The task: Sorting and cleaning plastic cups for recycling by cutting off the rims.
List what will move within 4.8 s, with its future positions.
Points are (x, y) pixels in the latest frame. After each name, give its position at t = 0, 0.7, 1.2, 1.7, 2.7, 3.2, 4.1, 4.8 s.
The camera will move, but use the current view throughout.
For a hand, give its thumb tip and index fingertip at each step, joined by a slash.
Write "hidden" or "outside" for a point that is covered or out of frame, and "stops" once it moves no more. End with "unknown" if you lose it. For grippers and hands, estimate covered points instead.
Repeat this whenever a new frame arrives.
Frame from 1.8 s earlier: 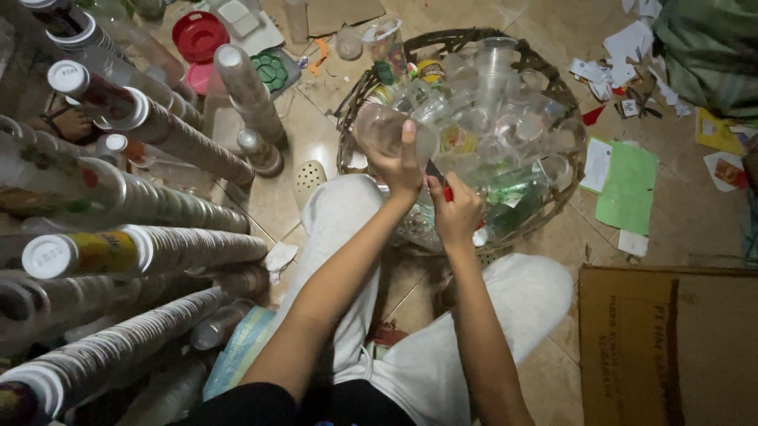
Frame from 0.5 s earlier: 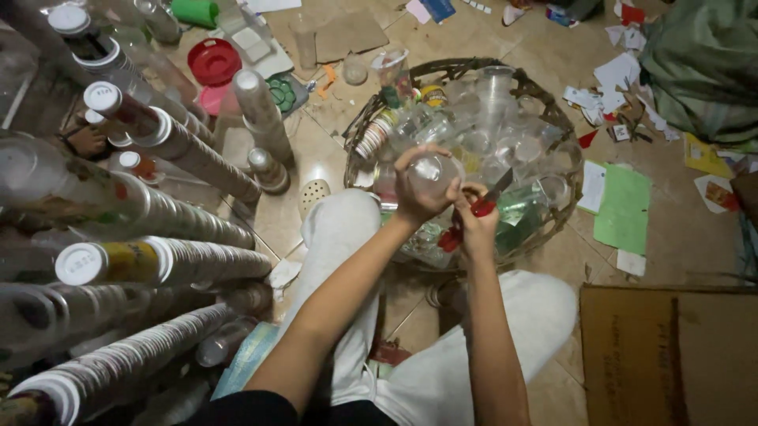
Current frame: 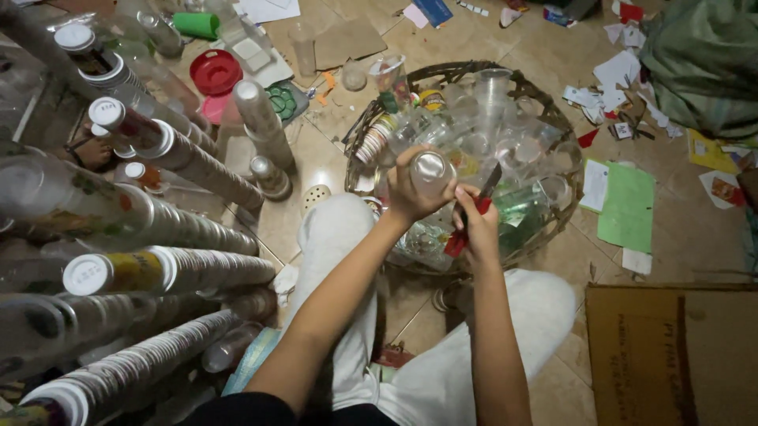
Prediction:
clear plastic cup: (431, 174) (450, 180) (453, 172) (448, 165) (395, 139) (398, 144) (416, 136) (415, 140)
red-handled knife: (483, 201) (499, 221) (497, 224) (495, 220) (434, 242) (438, 241) (437, 238) (486, 205)
left hand: (459, 179)/(426, 148) (475, 202)/(454, 150) (474, 194)/(456, 147) (470, 182)/(445, 140) (423, 142)/(387, 124) (421, 145)/(385, 120) (445, 148)/(403, 117) (454, 148)/(415, 123)
right hand: (461, 192)/(459, 189) (468, 218)/(469, 213) (463, 219)/(467, 214) (465, 216)/(470, 212) (427, 249)/(435, 249) (436, 250)/(443, 248) (434, 245)/(438, 243) (478, 189)/(472, 203)

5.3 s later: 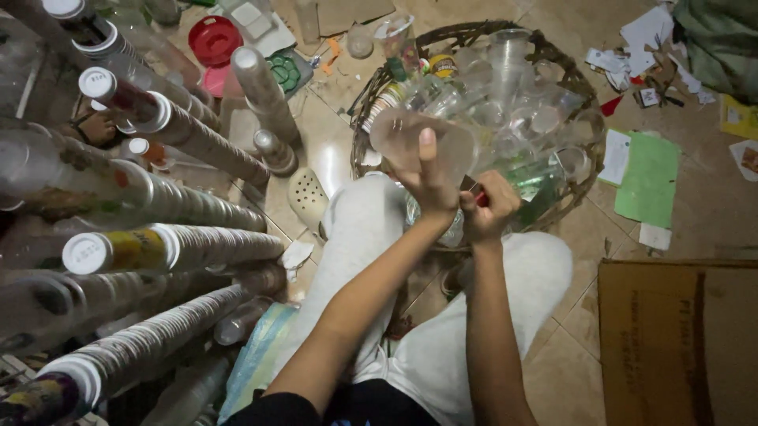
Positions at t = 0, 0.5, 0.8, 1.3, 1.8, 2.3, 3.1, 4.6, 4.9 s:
clear plastic cup: (420, 144) (426, 141) (425, 139) (428, 147) (431, 149) (436, 159) (430, 149) (429, 138) (427, 140)
red-handled knife: (477, 193) (477, 177) (474, 177) (474, 176) (479, 182) (481, 178) stops
left hand: (423, 140)/(396, 127) (443, 121)/(400, 112) (436, 133)/(402, 122) (437, 136)/(409, 109) (448, 155)/(425, 109) (471, 171)/(438, 124) (456, 155)/(433, 118) (460, 138)/(414, 102) (449, 138)/(407, 104)
right hand: (457, 192)/(470, 193) (466, 177)/(469, 189) (464, 178)/(471, 192) (467, 176)/(467, 193) (476, 182)/(470, 199) (478, 176)/(469, 195) (472, 174)/(465, 196) stops

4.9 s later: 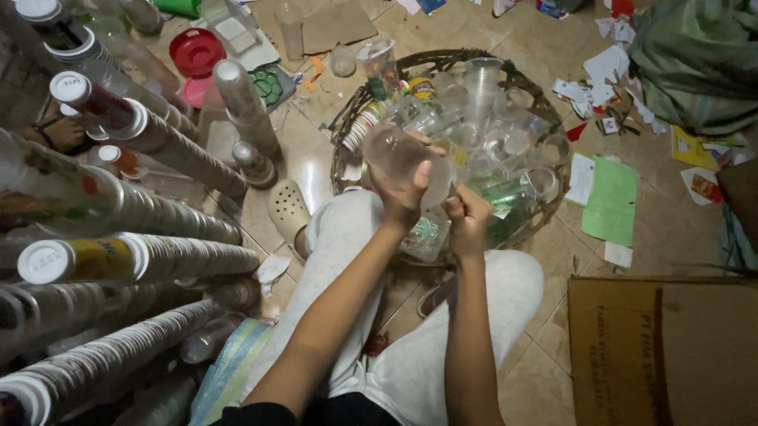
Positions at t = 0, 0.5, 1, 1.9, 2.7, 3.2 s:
clear plastic cup: (407, 162) (419, 166) (425, 171) (413, 159) (410, 163) (419, 184)
left hand: (429, 161)/(388, 127) (446, 170)/(407, 126) (449, 181)/(419, 128) (438, 160)/(410, 128) (435, 169)/(403, 128) (454, 185)/(410, 149)
right hand: (447, 196)/(452, 216) (456, 198)/(456, 219) (462, 203)/(457, 222) (440, 201)/(456, 218) (444, 205)/(451, 219) (455, 205)/(453, 231)

